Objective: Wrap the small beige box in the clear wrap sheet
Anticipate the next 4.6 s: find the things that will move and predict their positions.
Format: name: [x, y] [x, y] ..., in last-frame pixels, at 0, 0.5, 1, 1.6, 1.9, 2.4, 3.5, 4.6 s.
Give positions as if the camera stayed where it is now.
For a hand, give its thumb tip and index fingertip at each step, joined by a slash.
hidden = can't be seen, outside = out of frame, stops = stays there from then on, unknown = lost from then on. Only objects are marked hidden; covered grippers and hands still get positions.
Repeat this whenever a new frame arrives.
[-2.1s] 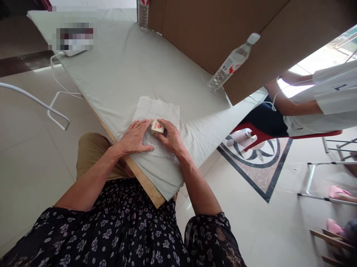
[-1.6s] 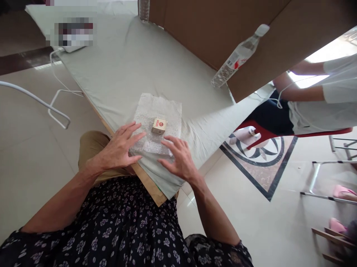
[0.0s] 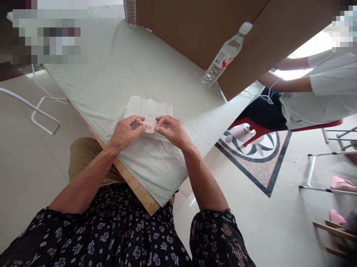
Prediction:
small beige box with red print: [149, 128] [149, 131] [148, 132] [146, 133] stops
left hand: [146, 126]/[143, 127] [148, 128]/[142, 129] [147, 129]/[142, 130] [131, 127]/[131, 121] [128, 128]/[127, 122] [132, 127]/[124, 126] [133, 129]/[134, 129] [140, 124]/[141, 125]
right hand: [154, 128]/[157, 128] [151, 128]/[158, 131] [166, 124]/[164, 126] [148, 137]/[144, 133] [147, 136]/[143, 133] [145, 136]/[144, 133] [145, 136]/[144, 133] [146, 142]/[145, 136]

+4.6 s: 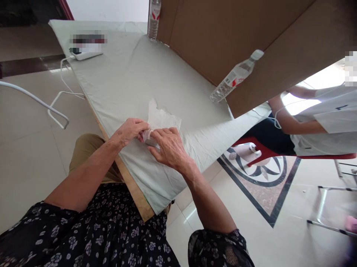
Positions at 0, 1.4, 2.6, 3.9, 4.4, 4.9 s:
small beige box with red print: [151, 136] [159, 141] [157, 138] [154, 142] [155, 142] [159, 129]
clear wrap sheet: [161, 123] [163, 128] [159, 127] [156, 143] [156, 144] [161, 123]
left hand: [147, 128]/[148, 130] [154, 139]/[157, 137] [155, 140]/[160, 128] [156, 141]/[155, 130] [147, 147]/[156, 131] [159, 126]/[161, 116]
right hand: [150, 146]/[150, 140] [165, 137]/[175, 124] [166, 132]/[160, 125] [158, 141]/[153, 141] [160, 142]/[152, 138] [163, 123]/[162, 122]

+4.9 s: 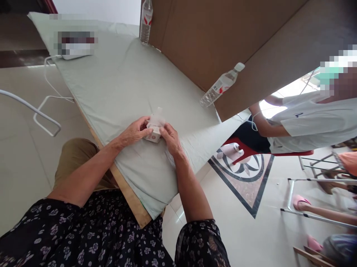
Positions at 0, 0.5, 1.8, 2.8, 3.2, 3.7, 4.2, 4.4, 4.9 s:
clear wrap sheet: [155, 128] [153, 128] [151, 134] [151, 135] stops
left hand: [153, 130]/[155, 120] [151, 131]/[151, 117] [149, 133]/[152, 121] [149, 133]/[153, 123] [146, 129]/[148, 121] [137, 122]/[140, 118] [130, 129]/[136, 117] [130, 130]/[135, 118] [130, 131]/[134, 119]
right hand: [158, 127]/[156, 126] [152, 130]/[154, 127] [149, 135]/[152, 132] [158, 138]/[160, 128] [146, 144]/[156, 124] [161, 135]/[162, 125] [165, 141]/[165, 132] stops

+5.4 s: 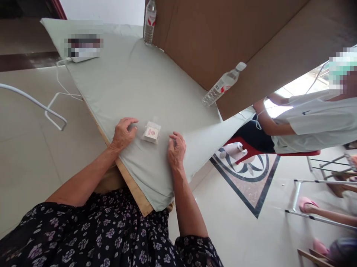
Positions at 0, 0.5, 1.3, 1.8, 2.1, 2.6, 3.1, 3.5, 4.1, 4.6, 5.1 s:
clear wrap sheet: [152, 131] [153, 133] [152, 133] [153, 133] [154, 133] [152, 134] [151, 133] [155, 133] [159, 124] [157, 124] [161, 127]
left hand: [134, 127]/[138, 122] [148, 138]/[151, 131] [150, 136]/[151, 131] [149, 137]/[151, 131] [149, 137]/[151, 133] [143, 134]/[145, 131] [148, 136]/[148, 133] [149, 137]/[149, 127] [152, 141]/[152, 125] [151, 121]/[150, 114] [151, 116]/[152, 110]
right hand: [171, 141]/[168, 136] [167, 126]/[164, 128] [157, 121]/[156, 124] [152, 139]/[151, 136] [154, 140]/[150, 136] [163, 136]/[159, 136] [154, 134]/[154, 137] [161, 121]/[158, 124] [171, 93]/[169, 98] [159, 121]/[164, 123] [176, 130]/[176, 124]

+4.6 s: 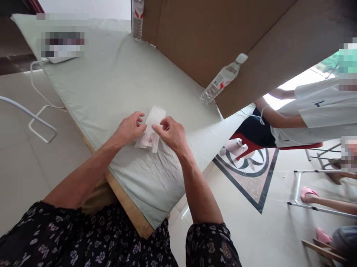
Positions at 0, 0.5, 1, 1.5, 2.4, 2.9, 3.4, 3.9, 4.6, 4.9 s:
small beige box with red print: [147, 140] [147, 140] [147, 140] [147, 140] [182, 135] [189, 142] [189, 142] [189, 141] [157, 139] [147, 141]
clear wrap sheet: [152, 128] [157, 130] [154, 127] [152, 128] [150, 138] [150, 135] [149, 135] [150, 138] [149, 138] [149, 135]
left hand: [145, 126]/[144, 117] [145, 119]/[146, 112] [133, 125]/[136, 115] [146, 133]/[149, 117] [141, 159]/[141, 131] [144, 152]/[145, 130] [140, 158]/[140, 132] [137, 150]/[138, 130] [139, 158]/[141, 131] [138, 158]/[141, 131]
right hand: [154, 125]/[160, 127] [174, 132]/[173, 126] [173, 132]/[173, 125] [162, 132]/[161, 124] [177, 140]/[184, 129] [154, 148]/[156, 135] [154, 154]/[160, 141] [180, 150]/[181, 143] [156, 145]/[161, 131] [146, 148]/[147, 133]

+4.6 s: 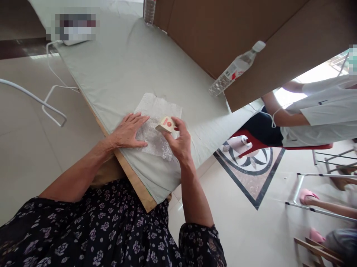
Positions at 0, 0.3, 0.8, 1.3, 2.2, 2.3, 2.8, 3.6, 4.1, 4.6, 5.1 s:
small beige box with red print: [166, 125] [156, 128] [155, 127] [156, 127] [156, 127] [155, 126] [155, 126] [159, 125] [159, 129] [155, 128] hidden
clear wrap sheet: [158, 125] [157, 122] [158, 123] [159, 124] [155, 124] [154, 123] [154, 123] [160, 113] [161, 117] [161, 115] [156, 116]
left hand: [146, 143]/[150, 118] [146, 143]/[150, 118] [146, 143]/[151, 118] [146, 137]/[148, 116] [140, 150]/[146, 146] [140, 148]/[144, 147] [140, 143]/[143, 147] [158, 122]/[154, 123] [157, 122]/[155, 125] [157, 123]/[154, 125] [137, 119]/[135, 113]
right hand: [164, 131]/[170, 118] [154, 135]/[156, 121] [154, 133]/[156, 119] [154, 148]/[156, 136] [159, 134]/[161, 119] [158, 132]/[157, 120] [159, 133]/[159, 121] [162, 124]/[164, 127] [163, 125]/[164, 128] [159, 131]/[155, 129] [153, 131]/[150, 129]

